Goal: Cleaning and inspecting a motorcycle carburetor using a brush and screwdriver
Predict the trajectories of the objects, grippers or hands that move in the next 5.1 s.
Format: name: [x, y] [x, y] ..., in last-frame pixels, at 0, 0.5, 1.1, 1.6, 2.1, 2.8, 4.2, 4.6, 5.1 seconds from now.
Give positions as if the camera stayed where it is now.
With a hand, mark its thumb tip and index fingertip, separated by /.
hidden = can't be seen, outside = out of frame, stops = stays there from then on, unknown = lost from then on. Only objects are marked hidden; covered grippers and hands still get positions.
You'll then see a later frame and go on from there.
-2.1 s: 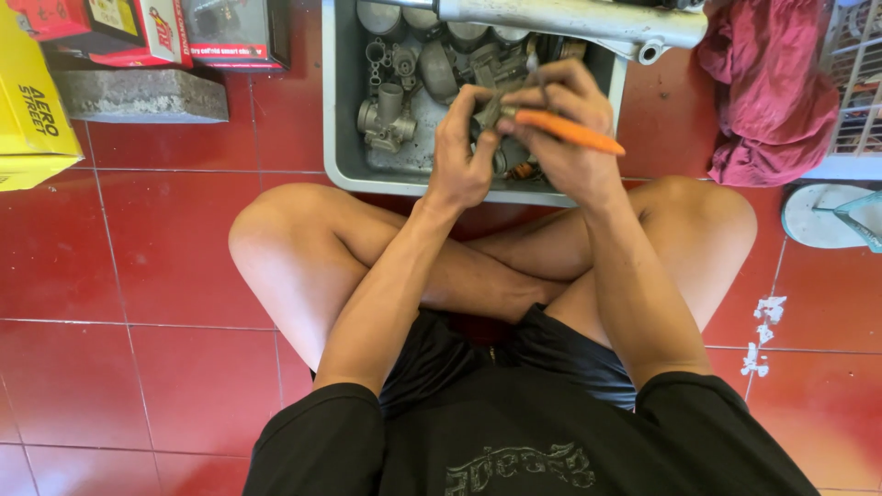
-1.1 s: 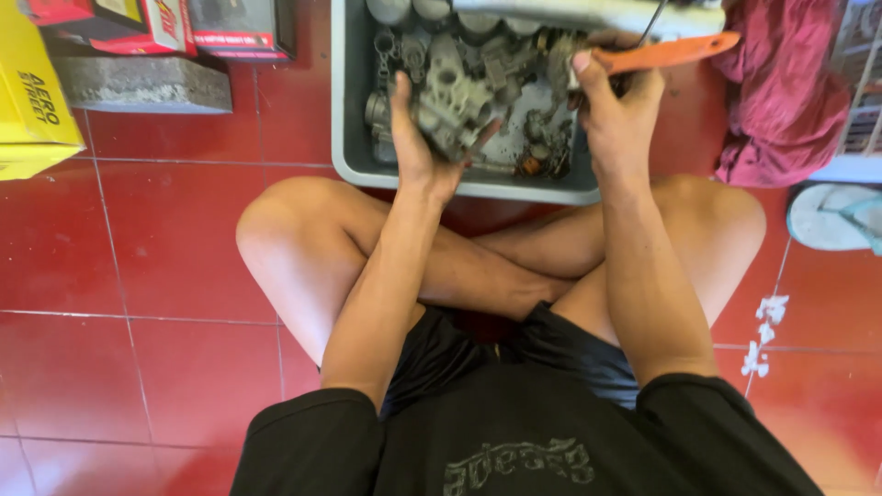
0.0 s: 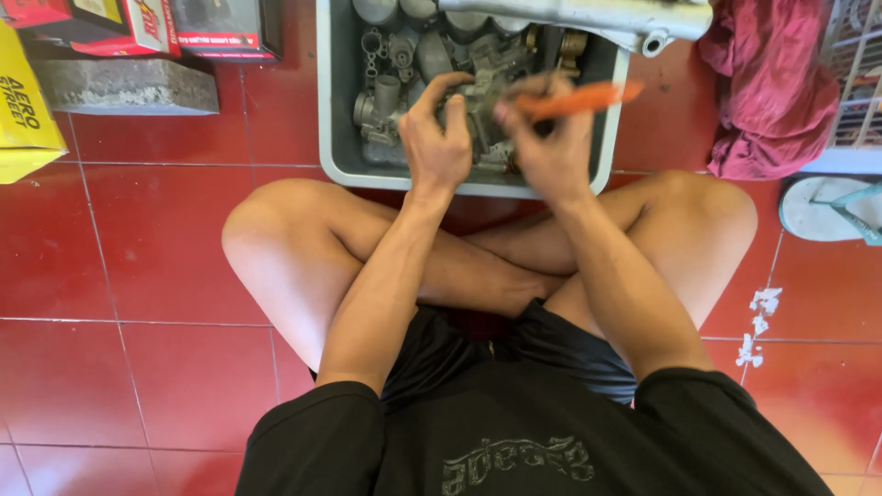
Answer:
grey metal carburetor body: [482, 117] [495, 117] [452, 104] [456, 109] [460, 116] [447, 110] [451, 81] stops
orange-handled paintbrush: [562, 103] [582, 68] [603, 88] [525, 133] [557, 77] [563, 85] [520, 133] [516, 132] [525, 131]
long screwdriver with blue-grey handle: [549, 76] [572, 53] [591, 63] [555, 71] [523, 77] [528, 74] [549, 111] [524, 117] [555, 110]
left hand: [456, 104]/[469, 81] [469, 108]/[488, 89] [408, 76]/[454, 62] [418, 83]/[444, 81] [411, 77]/[443, 65] [393, 80]/[439, 70] [419, 76]/[452, 70] [419, 75]/[450, 63] [438, 75]/[433, 64]
right hand: [496, 110]/[510, 96] [512, 76]/[519, 66] [530, 95]/[546, 72] [466, 149]/[478, 140] [495, 102]/[502, 93] [500, 106]/[509, 99] [493, 142]/[498, 128] [487, 143]/[489, 122] [496, 145]/[505, 132]

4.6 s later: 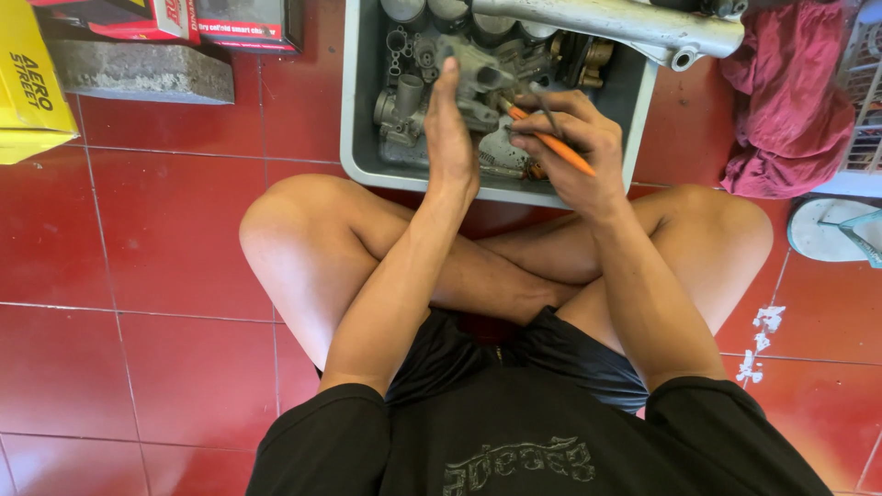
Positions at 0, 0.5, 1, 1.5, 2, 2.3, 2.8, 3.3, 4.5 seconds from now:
grey metal carburetor body: [475, 80] [478, 73] [453, 78] [465, 84] [463, 85] [471, 93] [489, 102] [488, 101] [409, 72]
orange-handled paintbrush: [542, 135] [551, 135] [588, 113] [605, 97] [548, 142] [546, 119] [557, 113] [574, 129] [488, 108]
long screwdriver with blue-grey handle: [551, 121] [584, 115] [641, 78] [655, 84] [587, 115] [593, 104] [604, 85] [610, 103] [504, 162]
left hand: [447, 73]/[477, 62] [468, 74]/[459, 63] [419, 67]/[454, 44] [425, 71]/[476, 49] [425, 74]/[464, 54] [449, 87]/[478, 68] [470, 85]/[475, 63] [456, 83]/[497, 77] [369, 73]/[403, 40]
right hand: [511, 146]/[516, 124] [521, 147]/[532, 135] [570, 109]/[575, 103] [599, 100]/[600, 81] [537, 139]/[538, 132] [540, 127]/[554, 99] [546, 111]/[553, 95] [562, 129]/[565, 120] [514, 181]/[492, 146]

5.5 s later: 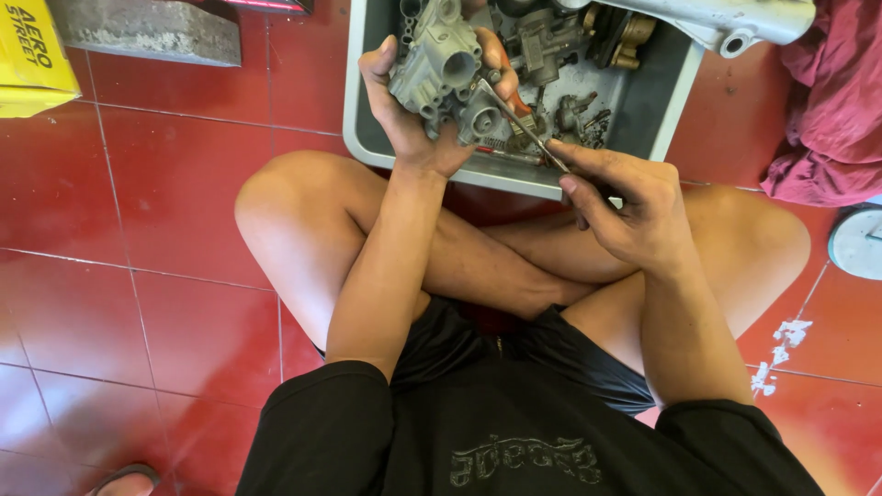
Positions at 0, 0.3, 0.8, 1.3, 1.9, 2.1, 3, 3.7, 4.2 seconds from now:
grey metal carburetor body: [444, 66] [448, 70] [447, 77] [408, 84] [424, 93] [425, 99] [424, 111] [436, 90] [437, 97]
long screwdriver with blue-grey handle: [562, 165] [559, 168] [579, 158] [576, 156] [590, 79] [594, 157] [691, 146] [687, 139] [637, 164]
left hand: [387, 41]/[474, 14] [391, 46]/[486, 2] [392, 51]/[480, 10] [346, 67]/[411, 32] [361, 87]/[429, 34] [356, 97]/[432, 33] [353, 109]/[423, 45] [377, 83]/[455, 34] [369, 89]/[447, 48]
right hand: [567, 185]/[553, 148] [567, 190]/[553, 154] [583, 184]/[581, 144] [574, 147]/[585, 142] [593, 96]/[595, 79] [597, 157]/[614, 144] [724, 153]/[702, 132] [649, 142]/[662, 143] [610, 160]/[616, 154]

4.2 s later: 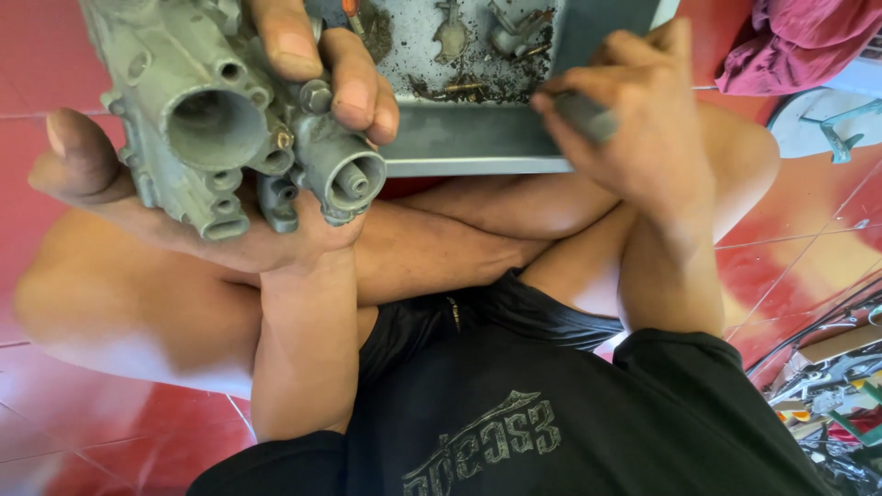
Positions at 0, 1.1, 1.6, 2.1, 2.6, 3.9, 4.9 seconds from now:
grey metal carburetor body: [234, 117] [249, 127] [240, 126] [255, 106] [241, 104] [361, 49] [375, 58]
long screwdriver with blue-grey handle: [576, 110] hidden hidden [401, 215] stops
left hand: [63, 126]/[210, 15] [95, 126]/[146, 104] [77, 104]/[167, 9] [78, 82]/[177, 7] [82, 70]/[194, 3] [276, 48]/outside [346, 85]/outside
right hand: [537, 100]/[546, 91] [471, 47]/outside [457, 53]/[475, 66] [464, 35]/[478, 49] [457, 72]/[469, 39] [465, 91]/[489, 74] [456, 49]/[464, 96]

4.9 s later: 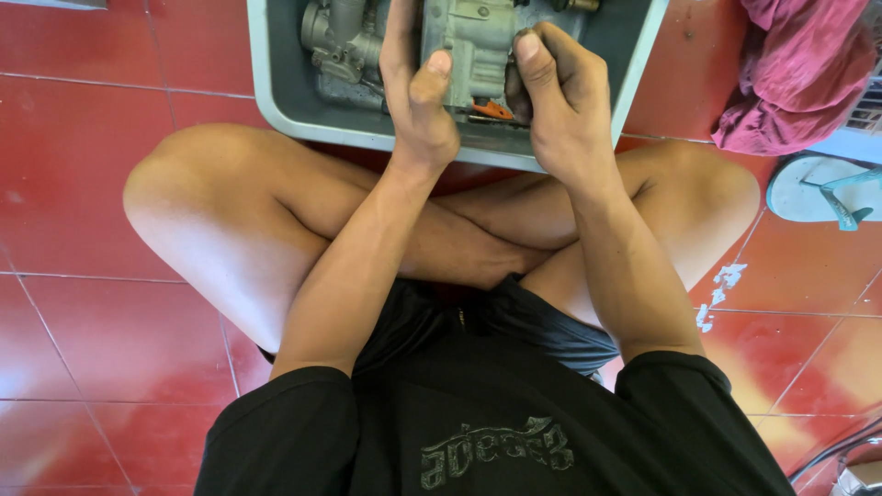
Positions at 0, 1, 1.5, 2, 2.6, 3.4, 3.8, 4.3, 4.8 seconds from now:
grey metal carburetor body: [466, 52] [415, 38] [446, 46] [445, 47] [476, 51] [470, 26] [476, 17] [493, 10] [479, 20]
small brass needle screw: [514, 52] [545, 32] [501, 68] [503, 73] [509, 62] [517, 47] [523, 40] [529, 38] [534, 36]
left hand: [444, 65]/outside [337, 6]/outside [379, 15]/outside [374, 15]/outside [424, 36]/outside [424, 30]/outside [427, 23]/outside [455, 19]/outside [438, 28]/outside
right hand: [525, 40]/[523, 82] [558, 49]/[573, 32] [505, 77]/[519, 70] [515, 85]/[529, 76] [509, 80]/[524, 76] [521, 64]/[534, 50] [523, 57]/[541, 39] [554, 32]/[556, 51] [537, 51]/[552, 34]

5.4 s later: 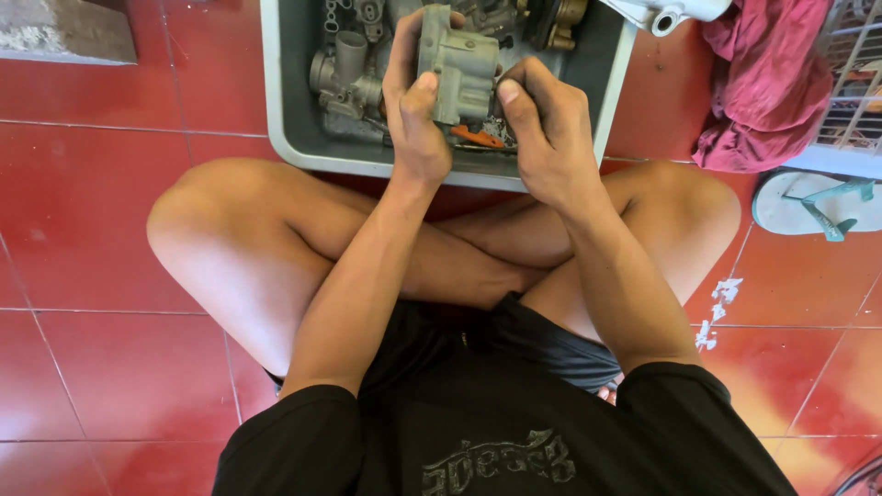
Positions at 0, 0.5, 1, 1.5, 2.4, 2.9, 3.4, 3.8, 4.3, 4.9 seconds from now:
grey metal carburetor body: [458, 72] [458, 74] [436, 54] [409, 65] [329, 44] [323, 32] [390, 41] [449, 39] [449, 44] [436, 38]
long screwdriver with blue-grey handle: [471, 147] [471, 147] [471, 147] [471, 147] [471, 147] [565, 98] [698, 28] [709, 47] [683, 38] [667, 36]
left hand: [435, 86]/[450, 17] [428, 83]/[451, 18] [391, 59]/outside [338, 57]/outside [274, 38]/[284, 7] [313, 55]/outside [417, 71]/outside [482, 70]/outside [481, 72]/outside [475, 69]/outside
right hand: [508, 87]/[503, 107] [499, 79]/[501, 88] [527, 63]/[527, 63] [474, 135]/[488, 123] [476, 113]/[479, 89] [436, 146]/[432, 124] [785, 1]/outside [777, 44]/[794, 19] [754, 31]/[770, 7] [739, 26]/outside

